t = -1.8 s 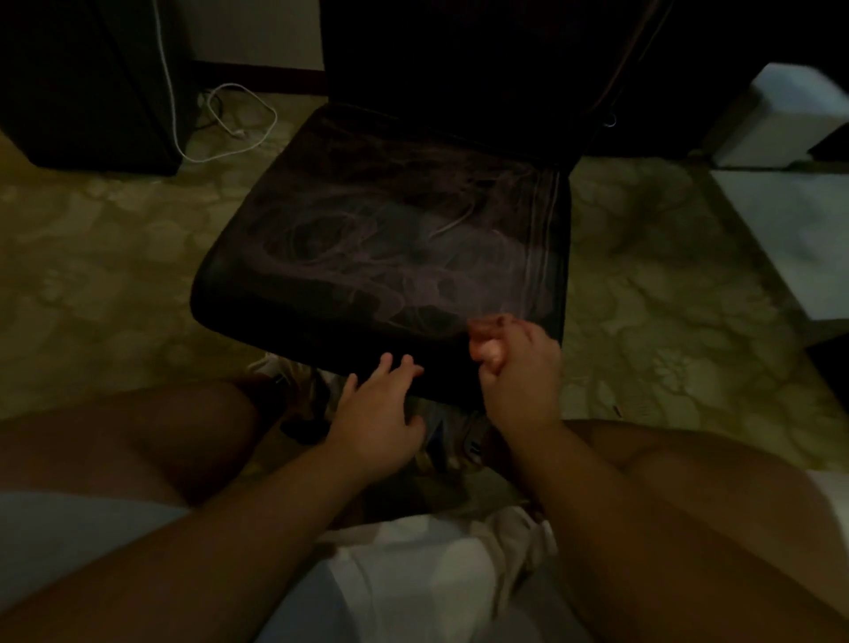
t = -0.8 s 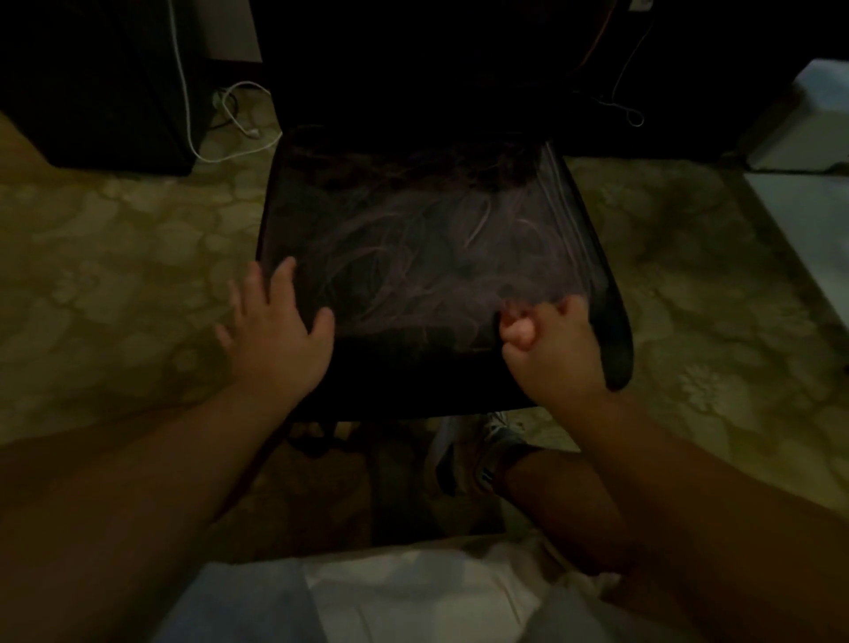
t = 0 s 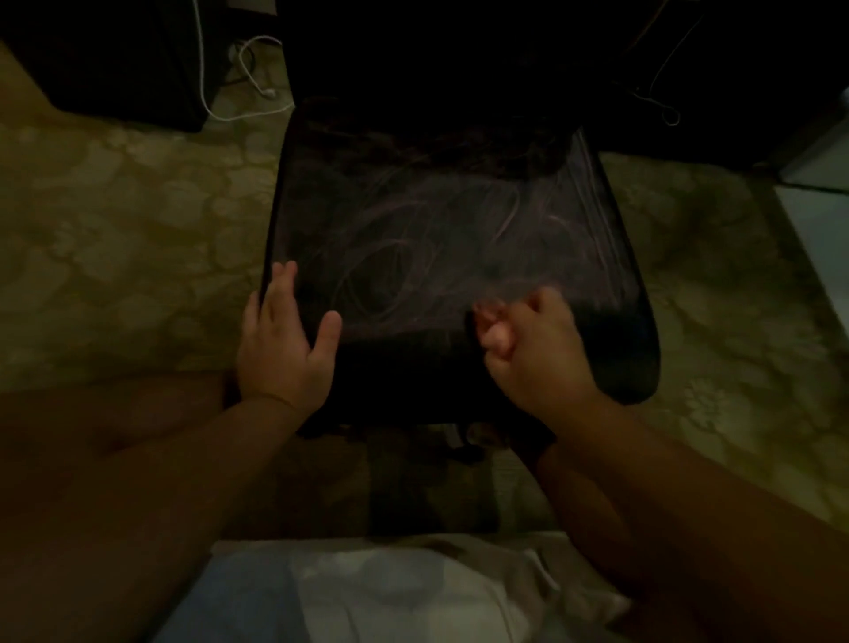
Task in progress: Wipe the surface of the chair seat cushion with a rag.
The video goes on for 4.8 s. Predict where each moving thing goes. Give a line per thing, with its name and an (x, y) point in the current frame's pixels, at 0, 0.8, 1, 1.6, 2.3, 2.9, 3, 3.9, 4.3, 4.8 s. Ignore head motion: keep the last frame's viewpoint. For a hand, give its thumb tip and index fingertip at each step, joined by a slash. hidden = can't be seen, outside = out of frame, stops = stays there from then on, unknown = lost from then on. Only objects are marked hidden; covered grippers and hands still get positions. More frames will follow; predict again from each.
small pink-red rag: (495, 329) (436, 400) (447, 384) (334, 420) (262, 363) (521, 385) (578, 363) (596, 348) (575, 334) (549, 355)
black leather swivel chair: (448, 245) (461, 297) (465, 301) (463, 288) (460, 289) (456, 298) (446, 286) (443, 265) stops
left hand: (329, 313)/(288, 267) (298, 347)/(260, 309) (263, 332)/(256, 307) (241, 296)/(267, 288) (212, 299)/(261, 296) (459, 421)/(463, 393) (449, 412)/(455, 383) (401, 370)/(395, 356) (410, 379)/(410, 366) (338, 322)/(335, 273)
right hand: (492, 353)/(503, 325) (440, 432)/(443, 393) (451, 406)/(469, 381) (344, 440)/(339, 412) (267, 371)/(265, 353) (526, 416)/(524, 383) (583, 393)/(596, 365) (597, 365)/(605, 348) (580, 343)/(590, 341) (556, 367)/(556, 356)

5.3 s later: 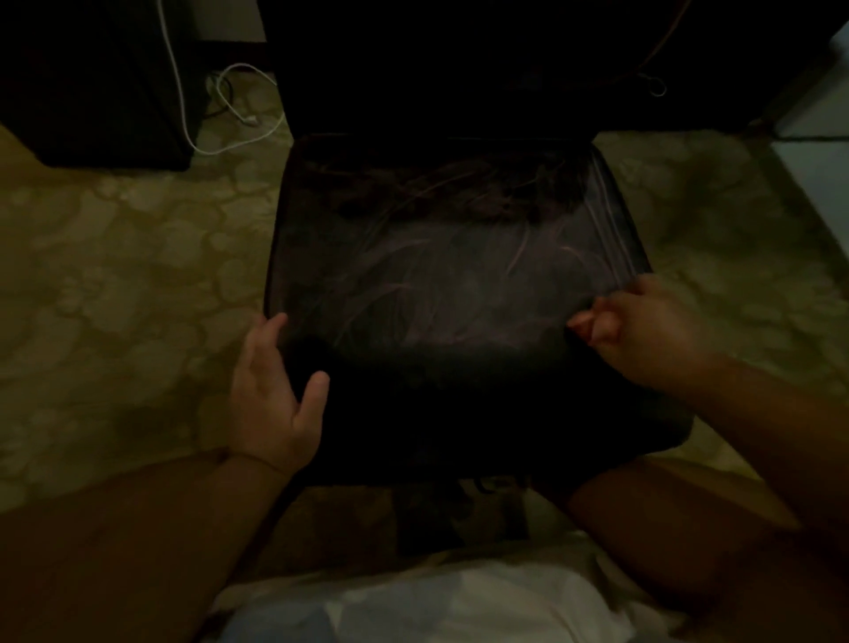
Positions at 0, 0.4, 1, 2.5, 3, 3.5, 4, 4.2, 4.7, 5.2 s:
small pink-red rag: (593, 325) (548, 329) (494, 314) (342, 351) (314, 354) (537, 339) (590, 255) (617, 278) (606, 245) (516, 257)
black leather swivel chair: (464, 278) (462, 277) (455, 279) (422, 268) (441, 269) (468, 281) (467, 276) (467, 272) (465, 269) (458, 277)
left hand: (318, 368)/(279, 318) (321, 371)/(286, 325) (331, 379)/(295, 333) (313, 371)/(269, 322) (301, 357)/(255, 309) (401, 336)/(345, 263) (412, 351)/(363, 287) (405, 350)/(361, 284) (409, 349)/(353, 282) (314, 328)/(254, 288)
right hand: (591, 327)/(609, 319) (550, 339)/(551, 329) (502, 330)/(515, 326) (340, 359)/(335, 343) (313, 363)/(312, 359) (538, 373)/(536, 330) (592, 262)/(604, 268) (615, 289)/(627, 286) (608, 248)/(626, 256) (510, 272)/(530, 269)

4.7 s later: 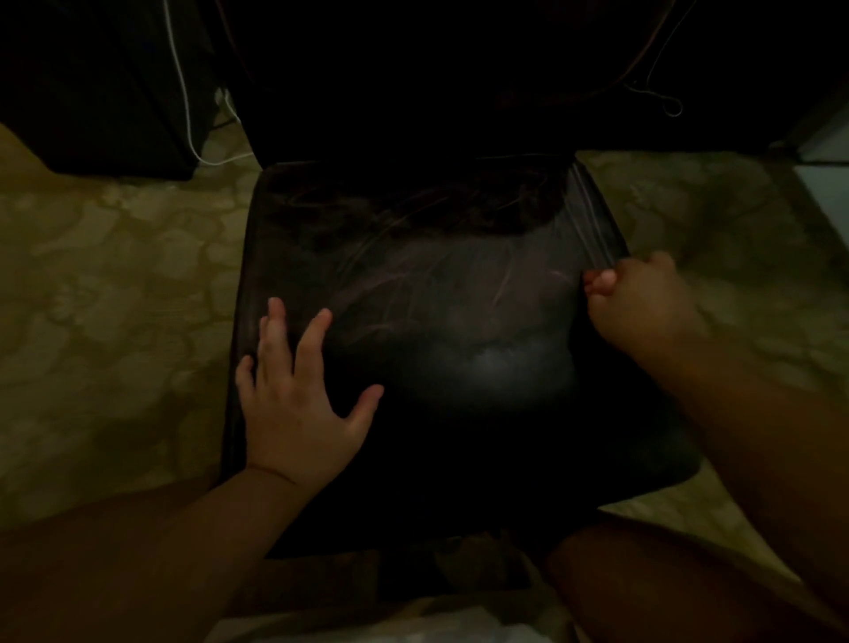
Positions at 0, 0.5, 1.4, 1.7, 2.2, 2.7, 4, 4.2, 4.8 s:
small pink-red rag: (600, 281) (500, 292) (375, 340) (392, 307) (287, 331) (244, 323) (598, 262) (581, 309) (562, 278)
black leather swivel chair: (440, 305) (434, 313) (429, 307) (424, 308) (412, 303) (403, 299) (445, 303) stops
left hand: (375, 390)/(318, 315) (272, 364)/(213, 317) (293, 384)/(231, 331) (276, 373)/(228, 331) (249, 366)/(219, 328) (235, 356)/(217, 318) (470, 366)/(464, 327) (467, 371)/(463, 334) (475, 372)/(469, 333)
right hand: (601, 285)/(621, 294) (493, 307)/(515, 305) (381, 361)/(396, 347) (393, 321)/(411, 306) (291, 347)/(303, 336) (245, 337)/(257, 323) (600, 255)/(612, 269) (578, 313)/(598, 323) (565, 284)/(582, 286)

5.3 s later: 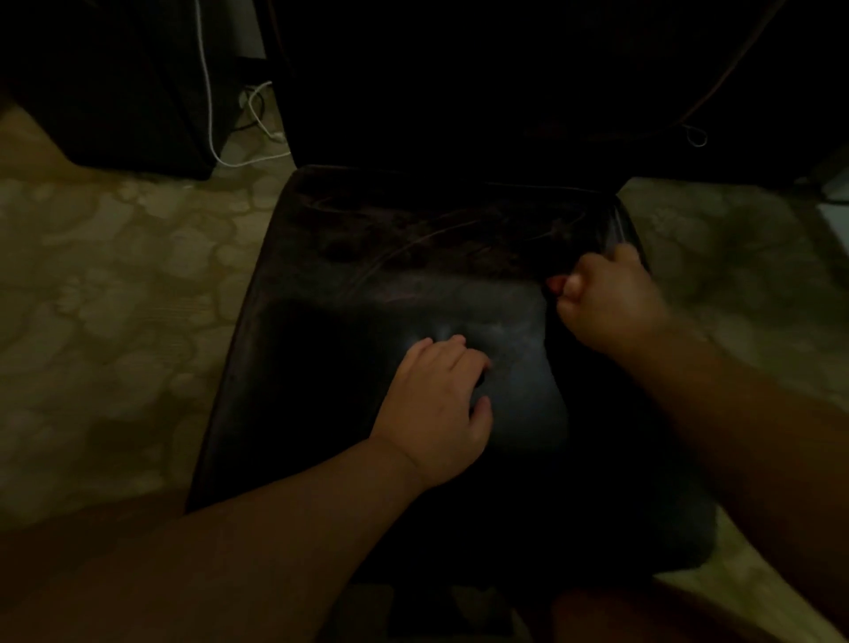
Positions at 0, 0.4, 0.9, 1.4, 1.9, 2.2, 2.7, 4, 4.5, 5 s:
small pink-red rag: (564, 285) (545, 310) (494, 282) (441, 271) (391, 351) (395, 265) (332, 277) (420, 351) (581, 415) (624, 393)
black leather swivel chair: (455, 338) (463, 333) (456, 332) (447, 329) (439, 325) (436, 323) (416, 312) (452, 328) (449, 362) (452, 357)
left hand: (487, 397)/(486, 368) (454, 380)/(465, 334) (355, 351)/(272, 257) (331, 336)/(275, 278) (314, 319)/(279, 274) (312, 317)/(278, 273) (292, 304)/(255, 256) (309, 297)/(275, 236) (308, 340)/(294, 274) (509, 400)/(512, 365)
right hand: (569, 294)/(584, 292) (549, 312)/(565, 311) (500, 289)/(514, 288) (443, 278)/(454, 277) (396, 356)/(403, 364) (398, 270)/(409, 265) (333, 289)/(339, 282) (419, 374)/(424, 351) (583, 444)/(576, 419) (610, 388)/(619, 394)

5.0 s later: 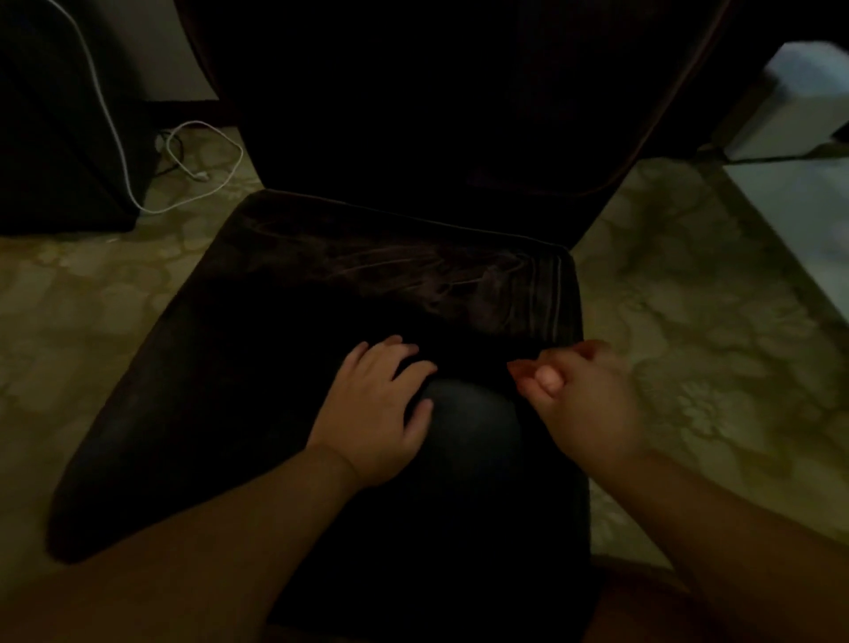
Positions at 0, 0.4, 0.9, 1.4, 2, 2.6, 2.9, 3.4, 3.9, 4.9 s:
small pink-red rag: (537, 377) (523, 358) (521, 356) (488, 300) (380, 328) (389, 270) (348, 300) (291, 255) (208, 243) (561, 329)
black leather swivel chair: (371, 371) (374, 363) (375, 363) (365, 353) (377, 360) (374, 349) (360, 342) (352, 332) (332, 332) (381, 364)
left hand: (429, 403)/(432, 368) (423, 408)/(429, 376) (420, 414)/(427, 382) (392, 377)/(400, 356) (264, 341)/(240, 295) (264, 340)/(235, 295) (255, 341)/(229, 316) (246, 337)/(222, 306) (238, 342)/(216, 323) (462, 351)/(459, 318)
right hand: (523, 374)/(534, 377) (526, 369)/(529, 367) (524, 365)/(511, 365) (488, 302)/(501, 311) (385, 328)/(387, 331) (390, 275)/(401, 276) (349, 309)/(350, 308) (292, 252)/(298, 250) (211, 238)/(210, 243) (557, 350)/(553, 331)

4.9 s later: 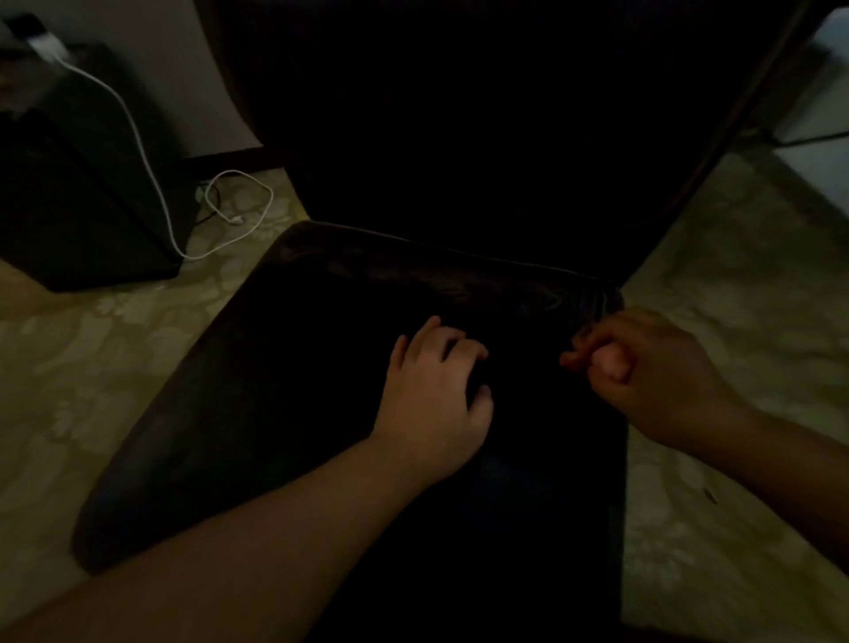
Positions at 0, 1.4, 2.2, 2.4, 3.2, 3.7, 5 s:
small pink-red rag: (594, 355) (481, 325) (329, 295) (320, 262) (277, 277) (556, 371) (592, 328)
black leather swivel chair: (398, 404) (390, 383) (382, 383) (382, 374) (385, 383) (376, 406) (382, 394)
left hand: (483, 386)/(479, 350) (467, 363)/(476, 360) (259, 315)/(237, 294) (266, 313)/(240, 291) (271, 310)/(248, 284) (385, 340)/(373, 306) (442, 379)/(429, 326)
right hand: (592, 378)/(585, 358) (484, 335)/(483, 334) (336, 301)/(335, 300) (322, 264)/(325, 263) (278, 280)/(278, 277) (556, 388)/(548, 381) (593, 336)/(599, 339)

